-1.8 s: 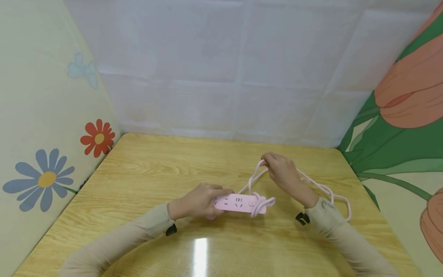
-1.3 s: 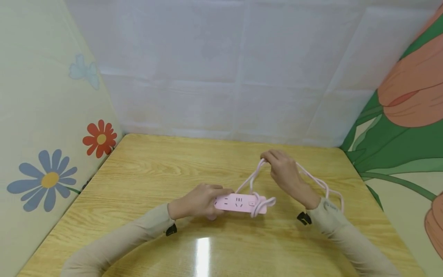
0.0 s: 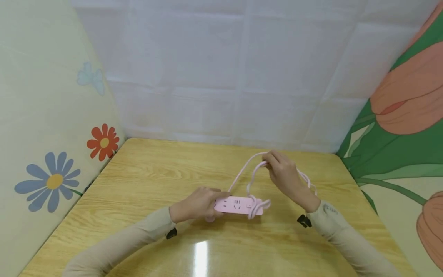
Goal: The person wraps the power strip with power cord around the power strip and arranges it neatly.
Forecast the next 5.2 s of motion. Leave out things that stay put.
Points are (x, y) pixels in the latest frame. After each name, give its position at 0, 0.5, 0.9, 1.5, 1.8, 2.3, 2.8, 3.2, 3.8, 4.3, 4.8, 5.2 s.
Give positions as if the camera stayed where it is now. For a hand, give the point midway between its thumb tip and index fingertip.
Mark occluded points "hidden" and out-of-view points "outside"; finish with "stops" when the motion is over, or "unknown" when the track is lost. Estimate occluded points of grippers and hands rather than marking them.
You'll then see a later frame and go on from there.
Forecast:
pink power strip with cord: (237, 205) (235, 206) (235, 208) (234, 207) (231, 198) (230, 191) (228, 188) (227, 186) (225, 182) (222, 181) (220, 174) (220, 172)
left hand: (229, 207) (228, 208) (228, 211) (226, 208) (225, 201) (224, 197) (223, 193) (222, 191) (219, 188) (217, 187) (215, 181) (215, 179)
right hand: (264, 162) (263, 163) (264, 161) (264, 163) (264, 163) (260, 173) (258, 180) (255, 187) (250, 197) (248, 203) (254, 211) (255, 211)

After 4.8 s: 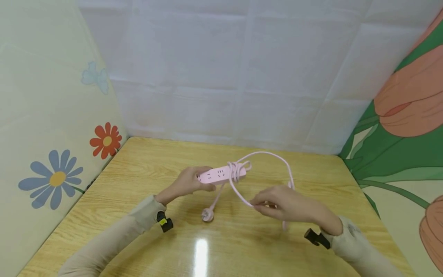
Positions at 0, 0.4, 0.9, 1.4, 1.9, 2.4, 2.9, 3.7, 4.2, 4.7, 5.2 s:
pink power strip with cord: (221, 174) (221, 172) (221, 170) (225, 171) (227, 177) (230, 182) (234, 186) (240, 197) (244, 208) stops
left hand: (216, 181) (216, 179) (217, 177) (221, 179) (222, 183) (226, 188) (228, 192) (233, 201) (237, 209) (236, 211) (233, 210)
right hand: (255, 212) (256, 211) (253, 204) (256, 200) (260, 197) (262, 191) (267, 187) (262, 179) (263, 180) (261, 178) (259, 177)

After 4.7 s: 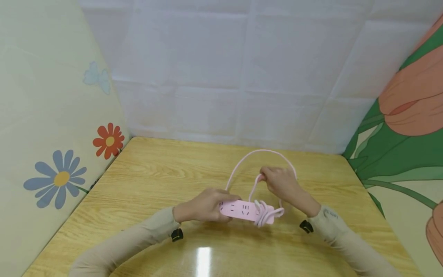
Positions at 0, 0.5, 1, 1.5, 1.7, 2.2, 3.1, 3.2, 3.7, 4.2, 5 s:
pink power strip with cord: (245, 211) (243, 208) (240, 203) (239, 202) (238, 197) (235, 188) (231, 180) (231, 180) (234, 181) (236, 183) (238, 188)
left hand: (238, 212) (235, 210) (233, 208) (233, 207) (232, 202) (229, 195) (225, 187) (226, 188) (228, 189) (231, 191) (231, 195)
right hand: (263, 178) (261, 177) (260, 182) (255, 185) (255, 188) (255, 190) (254, 195) (255, 199) (255, 211) (249, 218) (245, 214)

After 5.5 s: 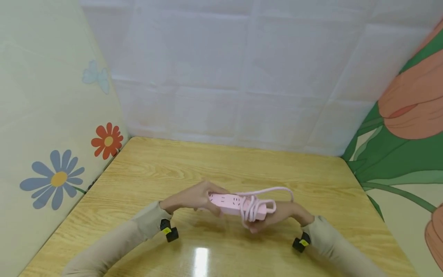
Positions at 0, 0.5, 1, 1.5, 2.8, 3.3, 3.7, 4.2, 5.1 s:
pink power strip with cord: (237, 204) (238, 202) (234, 193) (235, 188) (242, 194) (241, 205) (239, 207) (238, 210) (240, 218)
left hand: (229, 209) (232, 207) (228, 199) (229, 193) (237, 200) (235, 210) (233, 212) (232, 213) (233, 221)
right hand: (247, 224) (254, 227) (251, 213) (249, 212) (262, 179) (263, 172) (267, 163) (265, 163) (266, 172)

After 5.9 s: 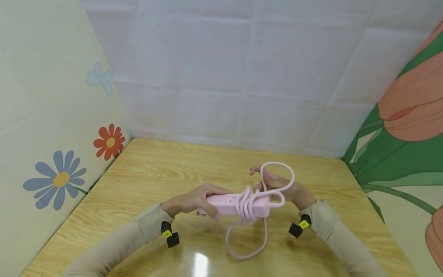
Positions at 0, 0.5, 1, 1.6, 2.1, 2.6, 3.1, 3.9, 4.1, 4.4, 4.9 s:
pink power strip with cord: (235, 205) (234, 198) (232, 190) (226, 182) (227, 177) (229, 180) (225, 176) (231, 183) (235, 187) (238, 195) (244, 211)
left hand: (230, 209) (229, 203) (227, 194) (223, 188) (224, 185) (227, 187) (223, 182) (228, 188) (231, 193) (234, 201) (236, 216)
right hand: (259, 176) (257, 176) (260, 182) (255, 183) (262, 175) (260, 182) (255, 203) (261, 175) (256, 169) (253, 159) (254, 147)

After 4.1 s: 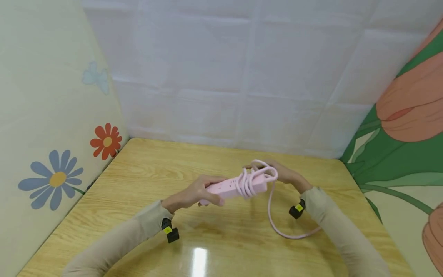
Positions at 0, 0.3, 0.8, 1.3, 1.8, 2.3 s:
pink power strip with cord: (233, 188) (237, 195) (242, 211) (240, 213) (239, 210) hidden
left hand: (229, 193) (232, 202) (235, 216) (233, 216) (231, 213) unknown
right hand: (254, 169) (251, 159) (253, 147) (258, 136) (264, 125) unknown

